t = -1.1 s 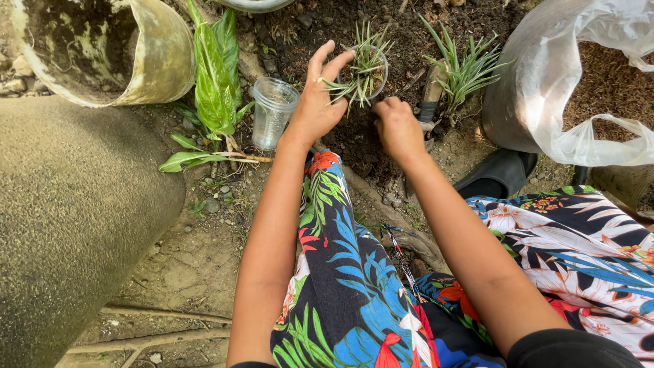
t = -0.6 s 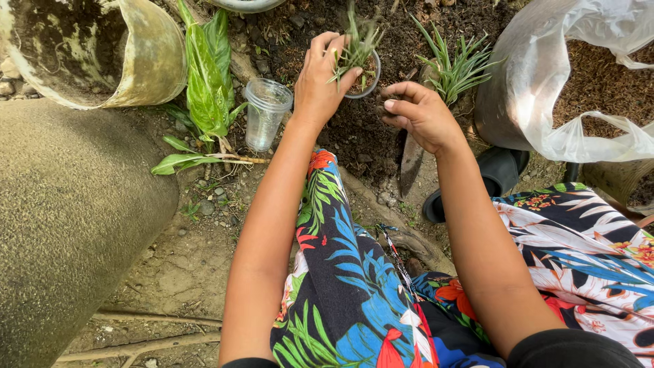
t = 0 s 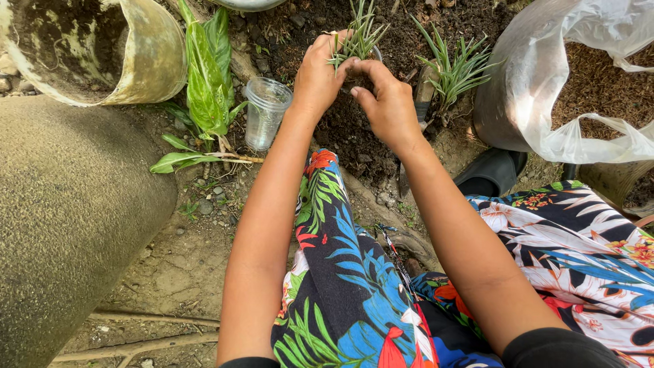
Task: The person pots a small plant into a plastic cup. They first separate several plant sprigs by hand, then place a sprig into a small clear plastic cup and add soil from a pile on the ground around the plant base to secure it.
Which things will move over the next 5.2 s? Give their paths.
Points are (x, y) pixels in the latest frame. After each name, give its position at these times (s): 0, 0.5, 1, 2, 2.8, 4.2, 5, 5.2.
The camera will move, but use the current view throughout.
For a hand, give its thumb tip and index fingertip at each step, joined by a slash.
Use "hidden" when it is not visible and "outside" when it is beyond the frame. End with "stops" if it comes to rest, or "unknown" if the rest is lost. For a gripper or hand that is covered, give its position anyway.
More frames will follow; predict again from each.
clear plastic cup with spiky green plant: (360, 55) (360, 59) (354, 68) (363, 72) (366, 69) (361, 72) (470, 114) (588, 159)
left hand: (352, 62)/(349, 32) (357, 66)/(353, 36) (350, 99)/(333, 42) (354, 92)/(355, 63) (342, 88)/(348, 58) (333, 94)/(339, 57) (441, 147)/(438, 103) (550, 186)/(560, 147)
right hand: (355, 90)/(358, 67) (359, 93)/(364, 75) (384, 77)/(383, 66) (397, 71)/(390, 50) (385, 76)/(378, 70) (380, 65)/(376, 66) (510, 113)/(486, 123) (621, 163)/(579, 170)

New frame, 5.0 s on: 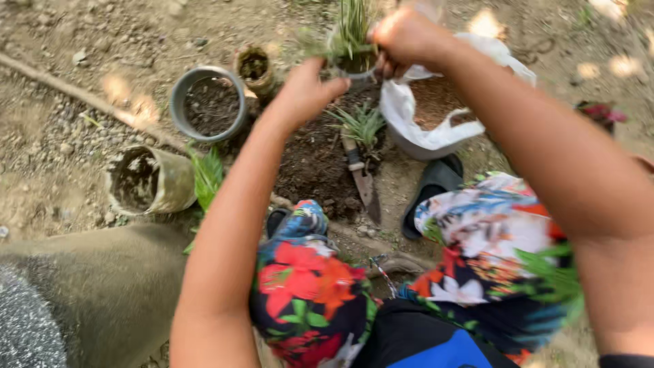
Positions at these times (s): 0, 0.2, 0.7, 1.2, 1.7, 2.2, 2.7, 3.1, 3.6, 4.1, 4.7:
clear plastic cup with spiky green plant: (353, 51) (442, 22) (616, 16) (603, 19) (566, 104) (550, 110) (571, 98) (574, 88) (568, 85) (562, 79) (564, 80)
left hand: (345, 84)/(332, 59) (415, 55)/(407, 27) (558, 32)/outside (553, 30)/outside (529, 97)/(544, 86) (515, 104)/(529, 91) (560, 57)/(533, 40) (555, 42)/(554, 30) (554, 65)/(544, 60) (540, 70)/(540, 64) (542, 67)/(541, 63)
right hand: (376, 32)/(374, 51) (463, 8)/(451, 35) (618, 24)/(597, 25) (591, 35)/(576, 32) (551, 120)/(539, 114) (541, 125)/(530, 119) (563, 114)/(553, 107) (563, 104)/(553, 96) (548, 101)/(539, 93) (541, 98)/(529, 90) (547, 97)/(536, 90)

